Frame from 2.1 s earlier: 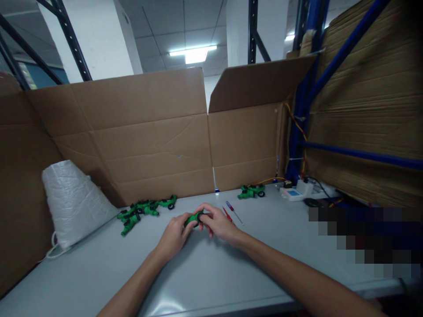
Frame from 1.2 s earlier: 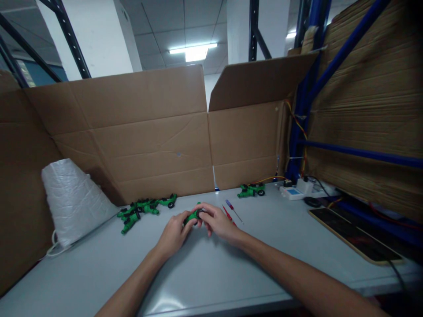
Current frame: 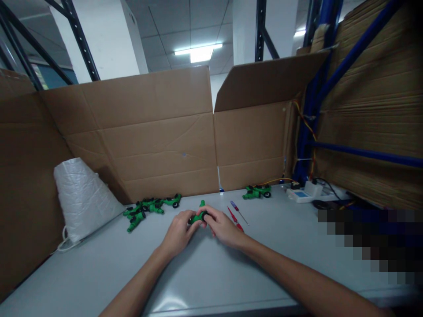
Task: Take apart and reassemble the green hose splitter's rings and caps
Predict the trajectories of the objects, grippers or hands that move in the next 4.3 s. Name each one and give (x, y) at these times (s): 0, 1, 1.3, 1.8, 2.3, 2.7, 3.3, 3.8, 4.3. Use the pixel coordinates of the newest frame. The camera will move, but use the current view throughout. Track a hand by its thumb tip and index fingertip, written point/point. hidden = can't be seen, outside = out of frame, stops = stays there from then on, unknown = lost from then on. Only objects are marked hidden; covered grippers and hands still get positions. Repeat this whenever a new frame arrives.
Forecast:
green hose splitter: (199, 217) (199, 212) (198, 217) (196, 221) (196, 214) (201, 217) (199, 228) (200, 228) (197, 224)
left hand: (201, 223)/(200, 220) (191, 209)/(193, 210) (193, 210)/(194, 217) (196, 212)/(196, 216) (191, 209)/(192, 210) (199, 218)/(201, 218) (199, 219)/(200, 221) (200, 221)/(198, 225) (195, 216)/(194, 219)
right hand: (205, 217)/(198, 216) (209, 225)/(196, 224) (206, 229)/(194, 225) (204, 231)/(201, 223) (204, 217)/(206, 219) (207, 213)/(209, 218) (207, 220)/(209, 223) (204, 224)/(206, 229) (205, 233)/(204, 224)

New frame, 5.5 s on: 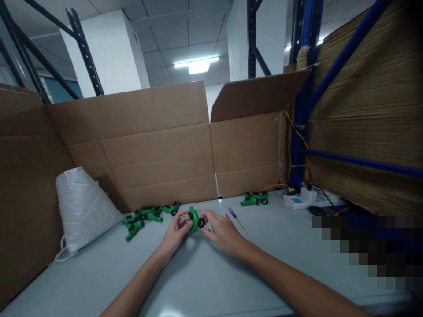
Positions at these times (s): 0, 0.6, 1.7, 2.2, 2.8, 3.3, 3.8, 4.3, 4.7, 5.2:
right hand: (204, 229)/(202, 223) (205, 230)/(202, 222) (200, 219)/(201, 237) (199, 234)/(200, 228) (199, 222)/(200, 240) (199, 233)/(201, 227) (196, 224)/(204, 234) (197, 222)/(201, 230) (196, 231)/(202, 225) (199, 218)/(202, 233)

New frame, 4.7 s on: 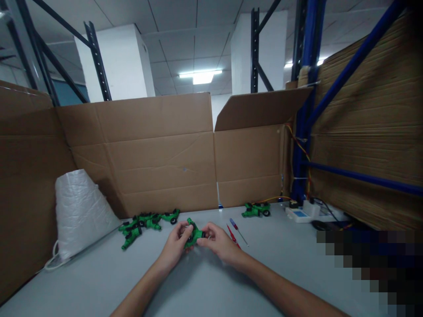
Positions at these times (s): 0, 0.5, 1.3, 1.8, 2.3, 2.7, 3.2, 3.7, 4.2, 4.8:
right hand: (197, 242)/(203, 236) (201, 228)/(203, 244) (201, 243)/(201, 232) (199, 238)/(205, 244) (199, 237)/(201, 237) (199, 246)/(201, 241) (199, 243)/(202, 243) (200, 235)/(205, 243) (206, 228)/(206, 236) (212, 242)/(209, 242)

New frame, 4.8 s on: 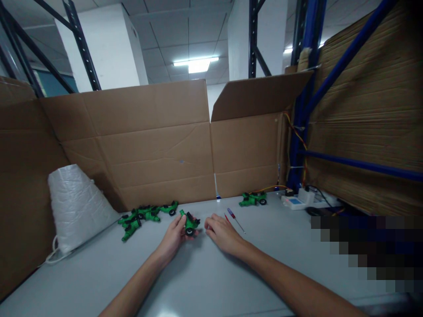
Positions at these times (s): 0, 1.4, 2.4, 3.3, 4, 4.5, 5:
small black rubber ring: (206, 232) (203, 224) (200, 227) stops
left hand: (188, 215)/(192, 218) (195, 223)/(185, 220) (199, 228)/(189, 219) (196, 226)/(189, 214) (193, 222)/(187, 212) stops
right hand: (210, 230)/(207, 231) (205, 221)/(203, 225) (199, 225)/(202, 226) (197, 226)/(200, 228) (197, 226)/(195, 225) (198, 228)/(196, 228) (198, 230)/(196, 229)

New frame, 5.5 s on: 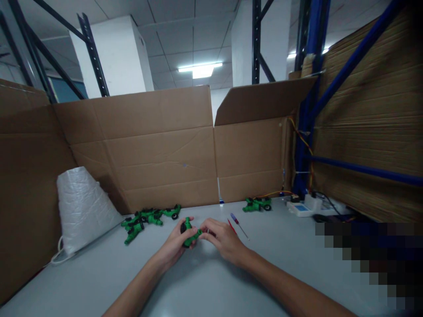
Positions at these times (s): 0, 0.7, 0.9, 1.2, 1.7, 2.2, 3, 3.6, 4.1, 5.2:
green hose splitter: (189, 233) (189, 233) (188, 232) (188, 235) (190, 237) (192, 243) stops
small black rubber ring: (200, 232) (199, 232) (199, 237) (198, 243) hidden hidden hidden hidden hidden hidden
left hand: (197, 227)/(194, 218) (187, 217)/(192, 217) (189, 218)/(192, 219) (193, 223)/(194, 222) (195, 226)/(192, 224) (200, 232)/(199, 230) (204, 236)/(203, 236) (202, 233)/(201, 233) (202, 233)/(203, 233) (199, 229)/(198, 236)
right hand: (200, 235)/(201, 238) (211, 229)/(208, 233) (218, 231)/(212, 232) (224, 232)/(215, 233) (219, 231)/(215, 233) (210, 230)/(210, 231) (204, 230)/(203, 233) (204, 231)/(202, 233) (204, 232)/(202, 231) (202, 234)/(197, 230)

